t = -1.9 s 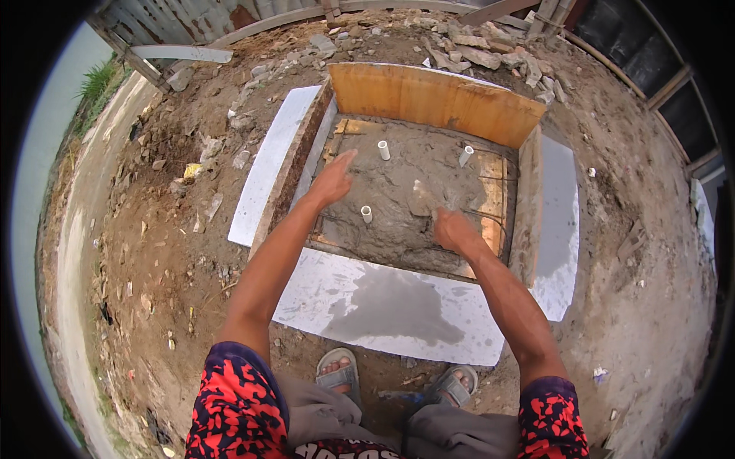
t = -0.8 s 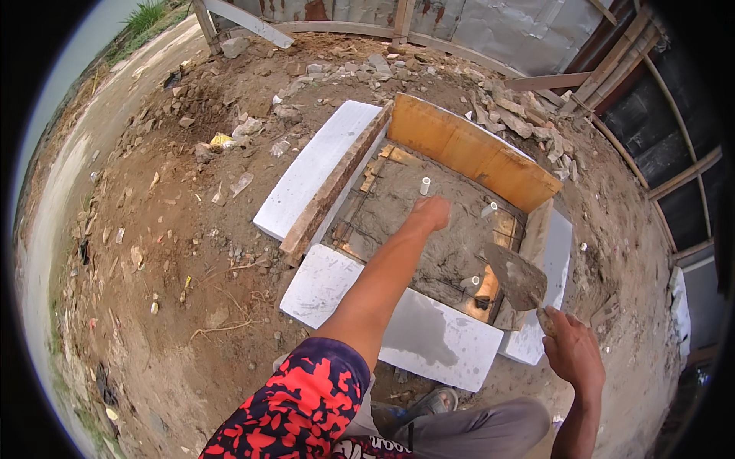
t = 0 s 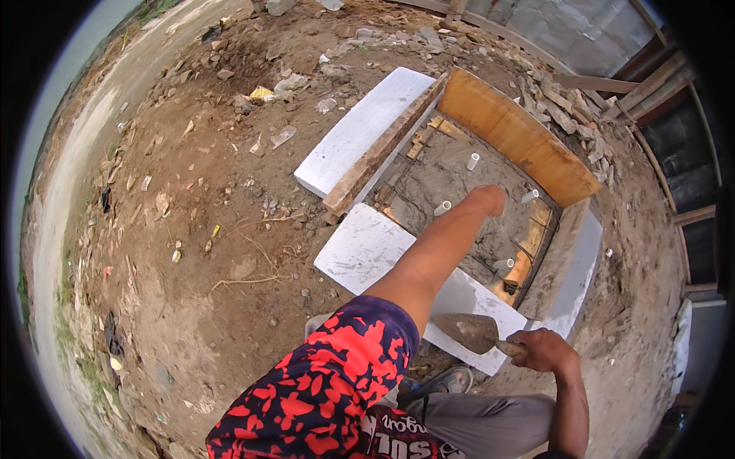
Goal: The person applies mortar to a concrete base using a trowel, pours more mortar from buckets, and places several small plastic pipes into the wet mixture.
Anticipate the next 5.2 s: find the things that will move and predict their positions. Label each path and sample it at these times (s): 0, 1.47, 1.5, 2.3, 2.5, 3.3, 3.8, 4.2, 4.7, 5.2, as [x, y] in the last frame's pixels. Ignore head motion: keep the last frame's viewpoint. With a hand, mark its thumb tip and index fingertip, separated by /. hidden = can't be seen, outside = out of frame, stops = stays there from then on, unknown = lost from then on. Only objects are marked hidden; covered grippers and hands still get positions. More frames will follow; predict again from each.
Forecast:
metal trowel with wooden handle: [478, 336] [511, 321] [510, 320] [510, 328] [517, 334] [517, 337] [514, 333] [505, 336] [497, 339] [493, 335]
narrow brown wooden plank: [386, 143] [386, 143] [386, 143] [386, 143] [411, 118] [386, 119] [391, 129] [388, 127] [398, 127] [392, 128]
left hand: [494, 212]/[492, 207] [498, 185]/[493, 176] [499, 185]/[494, 177] [488, 157]/[483, 146] [414, 135]/[402, 114] [372, 166]/[353, 146] [373, 175]/[358, 156] [376, 179]/[361, 157] [381, 180]/[376, 164] [371, 176]/[363, 158]
right hand: [518, 363]/[515, 341] [544, 347]/[539, 329] [544, 347]/[539, 329] [543, 356]/[537, 336] [548, 363]/[543, 342] [552, 365]/[549, 347] [550, 362]/[545, 342] [545, 363]/[538, 342] [538, 368]/[532, 347] [536, 365]/[528, 344]

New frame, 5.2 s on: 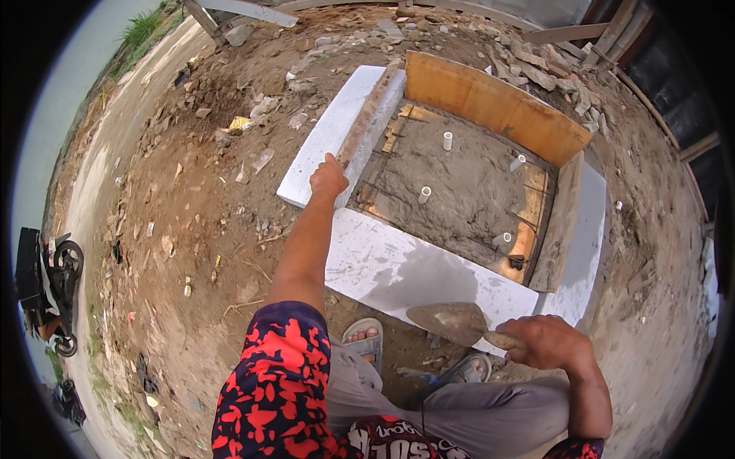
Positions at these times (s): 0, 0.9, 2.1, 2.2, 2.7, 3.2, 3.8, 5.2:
metal trowel with wooden handle: [462, 325] [467, 323] [465, 327] [469, 324] [468, 326] [462, 328] [583, 175] [687, 226]
narrow brown wooden plank: [363, 126] [348, 126] [359, 135] [368, 139] [363, 134] [344, 107] [317, 30] [539, 243]
left hand: [337, 178]/[326, 163] [338, 141]/[341, 152] [343, 184]/[326, 162] [348, 185]/[329, 164] [353, 170]/[329, 152] [349, 119]/[365, 130] [445, 44]/[456, 32] [430, 242]/[442, 201]
right hand: [514, 357]/[505, 333] [521, 357]/[511, 331] [519, 357]/[510, 333] [519, 354]/[510, 330] [521, 360]/[513, 334] [514, 365]/[510, 335] [552, 266]/[554, 249] [643, 307]/[646, 257]

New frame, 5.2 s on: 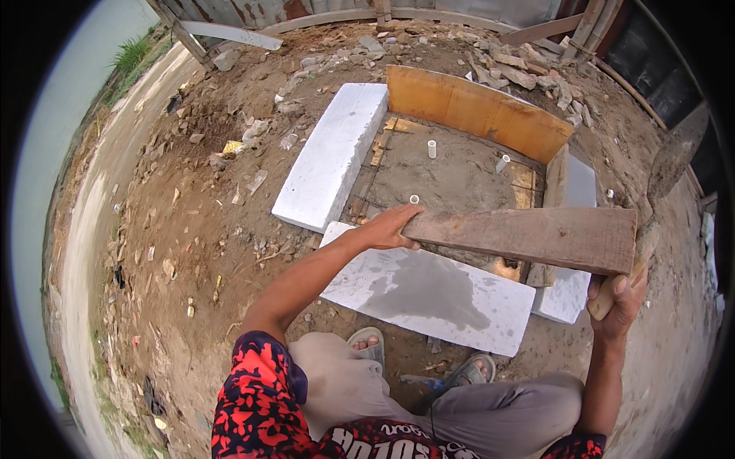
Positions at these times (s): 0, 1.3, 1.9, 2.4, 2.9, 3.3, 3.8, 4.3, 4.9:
metal trowel with wooden handle: [660, 193] [640, 177] [633, 168] [635, 176] [617, 183] [607, 171] [589, 165] [596, 176] [594, 179]
narrow brown wooden plank: [511, 233] [349, 131] [349, 142] [347, 146] [347, 151] [345, 148] [350, 147] stops
left hand: [413, 246]/[422, 206] [348, 166]/[324, 162] [338, 186]/[327, 165] [341, 197]/[326, 171] [337, 201]/[324, 180] [334, 198]/[323, 178] [337, 196]/[325, 175] [338, 195]/[326, 168] [398, 189]/[402, 168]
right hand: [623, 280]/[622, 233] [599, 253]/[618, 230] [590, 250]/[610, 226] [601, 243]/[615, 222] [585, 255]/[601, 232] [574, 249]/[591, 226] [555, 240]/[575, 217] [563, 251]/[580, 228] [590, 229]/[592, 208]

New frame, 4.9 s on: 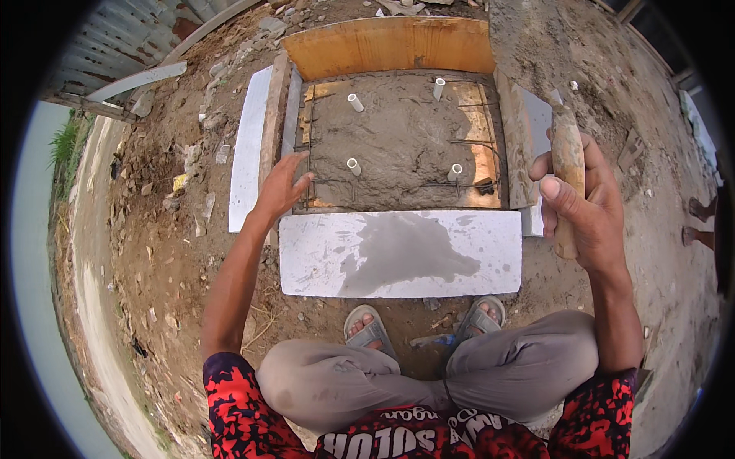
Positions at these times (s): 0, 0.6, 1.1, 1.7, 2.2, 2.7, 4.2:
metal trowel with wooden handle: [546, 86] [529, 128] [470, 233] [507, 210] [484, 209] [469, 230] [469, 230]
mortar bucket with wire handle: hidden hidden [633, 291] [633, 291] [603, 254] [615, 239] [545, 86]
left hand: [311, 180]/[308, 155] [420, 292]/[440, 270] [430, 294]/[448, 271] [476, 273]/[482, 254] [531, 254]/[531, 248] [554, 224]/[568, 238] [501, 51]/[474, 60]
right hand: [550, 178]/[552, 134] [557, 227]/[556, 183] [503, 283]/[502, 258] [622, 293]/[617, 293] [647, 273]/[645, 271] unknown

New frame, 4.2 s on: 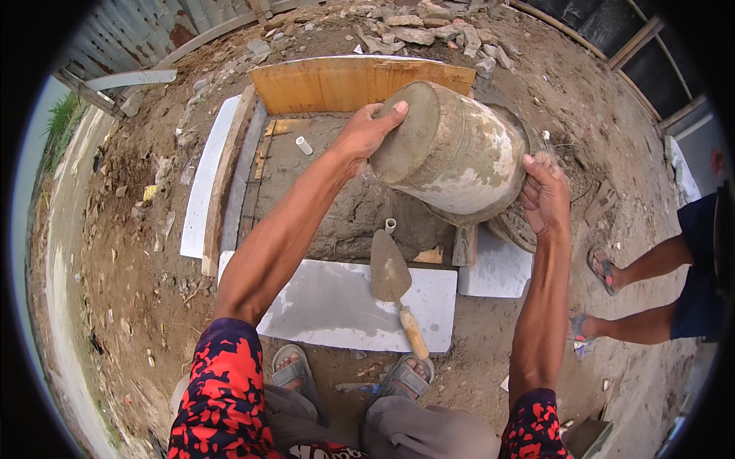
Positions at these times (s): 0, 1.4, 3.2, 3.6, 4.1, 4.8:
mortar bucket with wire handle: [450, 151] [440, 158] [216, 71] [222, 179] [431, 128] [564, 377]
left hand: [407, 111]/[391, 120] [369, 128]/[378, 129] [58, 150]/[67, 115] [149, 186]/[156, 178] [168, 175]/[205, 151] [353, 321]/[362, 318]
right hand: [523, 163]/[534, 175] [518, 145]/[524, 160] [242, 53]/[231, 70] [232, 168]/[231, 172] [499, 80]/[456, 80] [614, 327]/[621, 325]

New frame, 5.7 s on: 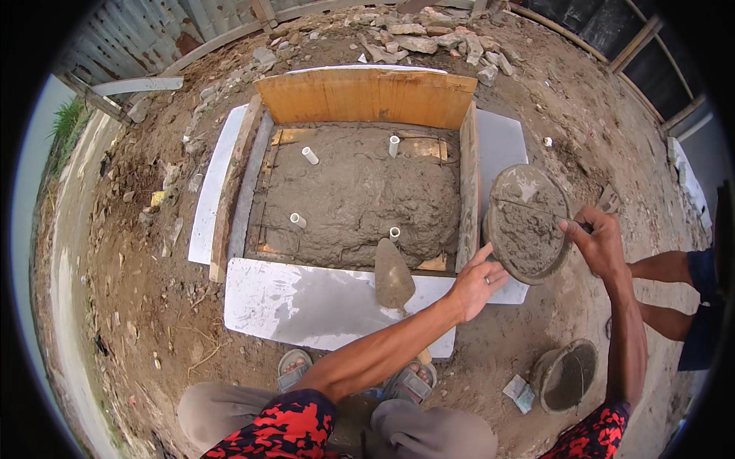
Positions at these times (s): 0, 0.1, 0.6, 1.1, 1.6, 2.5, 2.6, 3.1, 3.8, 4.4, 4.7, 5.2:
mortar bucket with wire handle: [527, 224] [530, 249] [463, 374] [217, 244] [219, 206] [184, 134] [166, 132] [205, 204] [190, 196] [566, 244] [569, 271] [545, 308]
left hand: [496, 267]/[495, 246] [471, 291]/[480, 270] [375, 350]/[406, 346] [155, 285]/[162, 262] [157, 228]/[178, 225] [98, 194]/[113, 181] [74, 196]/[90, 180] [159, 216]/[174, 218] [154, 213]/[175, 211] [284, 260]/[289, 242] [257, 284]/[258, 266] [216, 296]/[213, 284]
right hand: [565, 226]/[582, 235] [570, 245]/[587, 257] outside [72, 241]/[82, 243] [199, 182]/[202, 187] [235, 102]/[233, 108] [213, 97]/[211, 103] [230, 189]/[237, 185] [218, 163]/[225, 162] [615, 216]/[616, 223] [599, 249]/[602, 252] [388, 360]/[402, 341]

